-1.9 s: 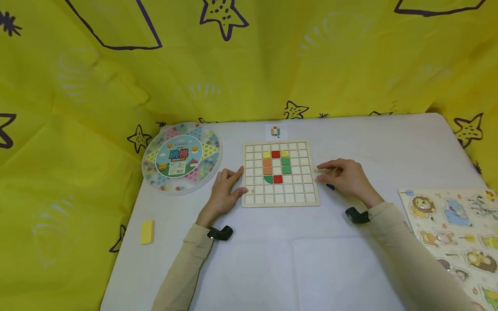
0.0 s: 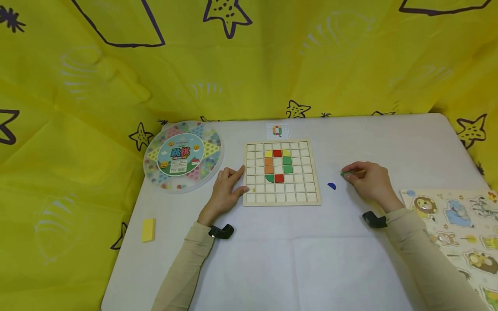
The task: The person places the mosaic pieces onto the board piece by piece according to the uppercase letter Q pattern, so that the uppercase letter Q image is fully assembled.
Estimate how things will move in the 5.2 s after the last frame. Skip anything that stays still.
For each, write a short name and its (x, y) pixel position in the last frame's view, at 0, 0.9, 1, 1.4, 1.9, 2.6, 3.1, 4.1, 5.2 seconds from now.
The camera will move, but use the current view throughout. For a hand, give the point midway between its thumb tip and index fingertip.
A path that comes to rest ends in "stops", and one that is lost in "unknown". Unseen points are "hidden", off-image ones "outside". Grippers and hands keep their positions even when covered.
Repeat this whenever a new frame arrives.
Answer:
green quarter-circle mosaic piece: (345, 174) (336, 170) (332, 170) (318, 173) (307, 173) (294, 176) (290, 178) stops
right hand: (348, 174) (338, 171) (334, 170) (320, 175) (312, 173) (299, 176) (295, 178) (295, 177) (336, 187)

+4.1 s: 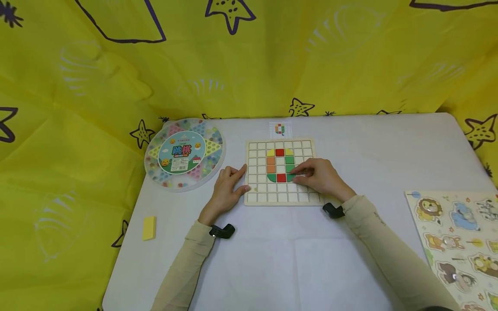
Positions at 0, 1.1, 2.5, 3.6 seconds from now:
blue semicircle mosaic piece: hidden (335, 185) (328, 177) (303, 180)
right hand: (298, 177) (339, 187) (332, 179) (308, 182)

